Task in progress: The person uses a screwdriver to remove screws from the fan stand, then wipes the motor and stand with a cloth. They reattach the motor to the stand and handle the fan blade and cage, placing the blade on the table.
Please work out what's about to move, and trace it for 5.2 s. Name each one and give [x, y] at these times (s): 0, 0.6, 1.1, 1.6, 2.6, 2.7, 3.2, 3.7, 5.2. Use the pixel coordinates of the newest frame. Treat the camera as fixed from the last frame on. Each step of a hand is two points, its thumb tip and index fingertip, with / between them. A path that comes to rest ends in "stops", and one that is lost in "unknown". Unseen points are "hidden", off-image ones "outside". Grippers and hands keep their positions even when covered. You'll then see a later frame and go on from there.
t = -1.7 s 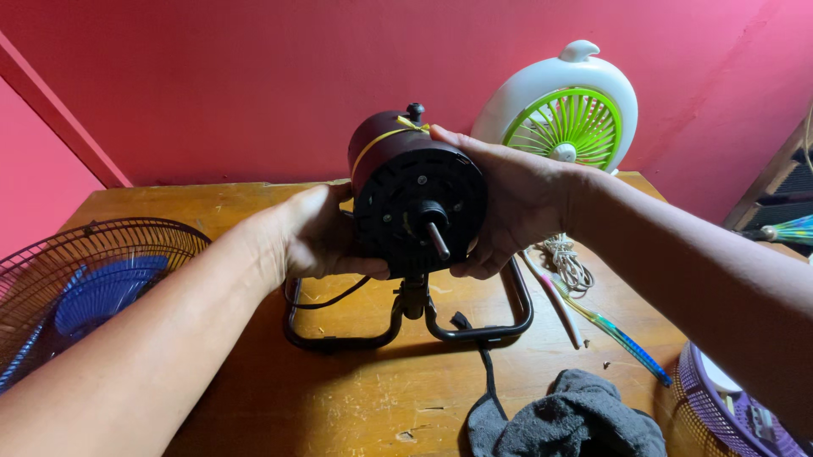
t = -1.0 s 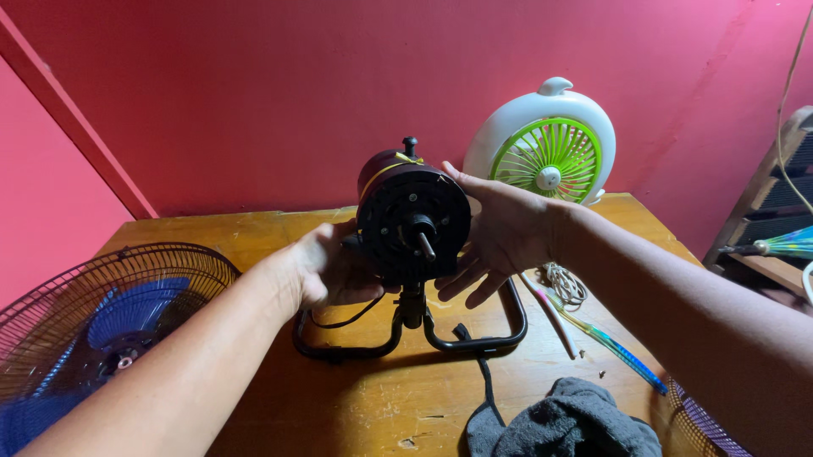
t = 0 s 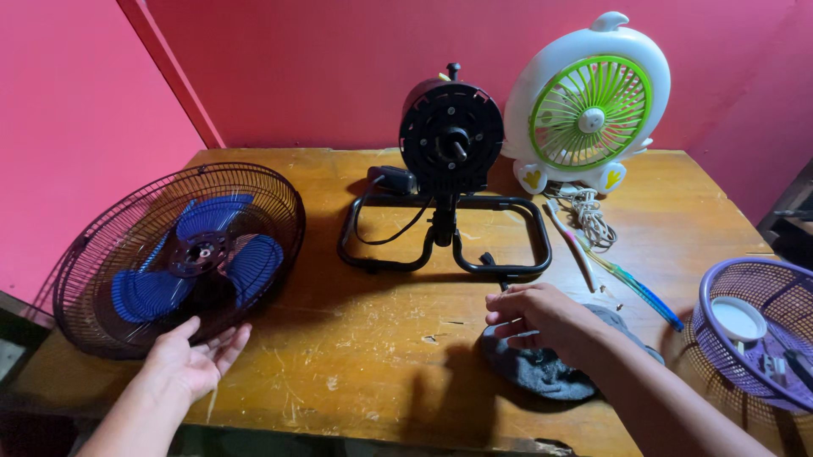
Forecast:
black wire fan cage half with open hub: [187, 251] [187, 251] [187, 251] [174, 217] [223, 150] [225, 159] [198, 207] [182, 254] [237, 290]
blue three-wing fan blade: [202, 256] [202, 256] [202, 256] [208, 254] [149, 286] [118, 299] outside [52, 307] [410, 340]
left hand: [200, 317]/[231, 328] [226, 320]/[252, 327] [210, 294]/[240, 299] [198, 296]/[200, 286] [108, 311]/[107, 279] [58, 332]/[72, 301] outside outside [400, 361]/[396, 348]
right hand: [489, 301]/[496, 310] [423, 345]/[428, 355] [245, 246]/[259, 289] [260, 235]/[259, 247] [291, 190]/[280, 203] [294, 195]/[285, 207] [282, 238]/[284, 244] [271, 273]/[273, 282] [620, 323]/[621, 309]

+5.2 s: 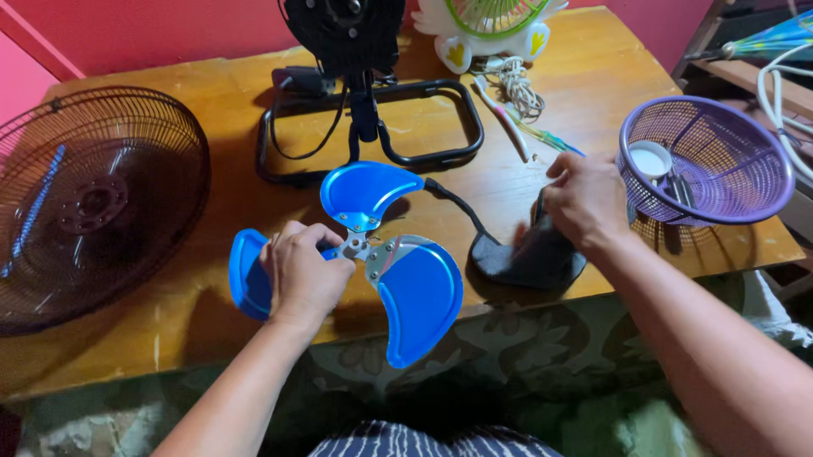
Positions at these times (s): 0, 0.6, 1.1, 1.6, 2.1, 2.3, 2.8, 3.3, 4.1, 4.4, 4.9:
blue three-wing fan blade: [357, 244] [376, 245] [377, 243] [377, 242] [381, 243] stops
left hand: [345, 262]/[339, 250] [366, 264]/[360, 249] [370, 264]/[362, 247] [375, 260]/[358, 240] [370, 252]/[368, 249] [369, 250]/[367, 248] [360, 256]/[369, 239] [358, 264]/[361, 259] [361, 247]/[358, 247] [367, 255]/[373, 244] [364, 248]/[361, 247]
right hand: [552, 185]/[553, 171] [552, 160]/[554, 158] [454, 197]/[457, 197] [419, 250]/[417, 242] [419, 250]/[417, 240] [417, 251]/[417, 240] [417, 254]/[417, 241] [413, 254]/[415, 244] [386, 283]/[379, 256] stops

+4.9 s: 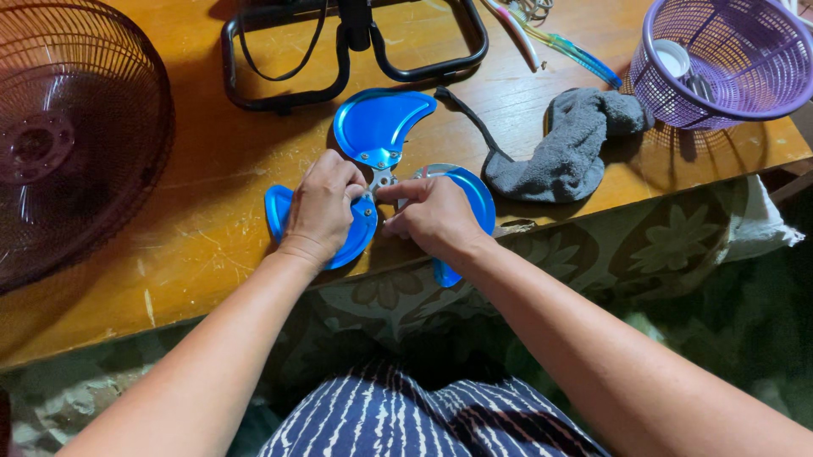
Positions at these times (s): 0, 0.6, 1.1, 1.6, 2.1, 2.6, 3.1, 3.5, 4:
right hand: [388, 231]/[378, 197] [382, 203]/[393, 179] [366, 197]/[378, 176] [430, 172]/[433, 158] [431, 183]/[438, 158] [429, 184]/[429, 165] [424, 187]/[427, 169] stops

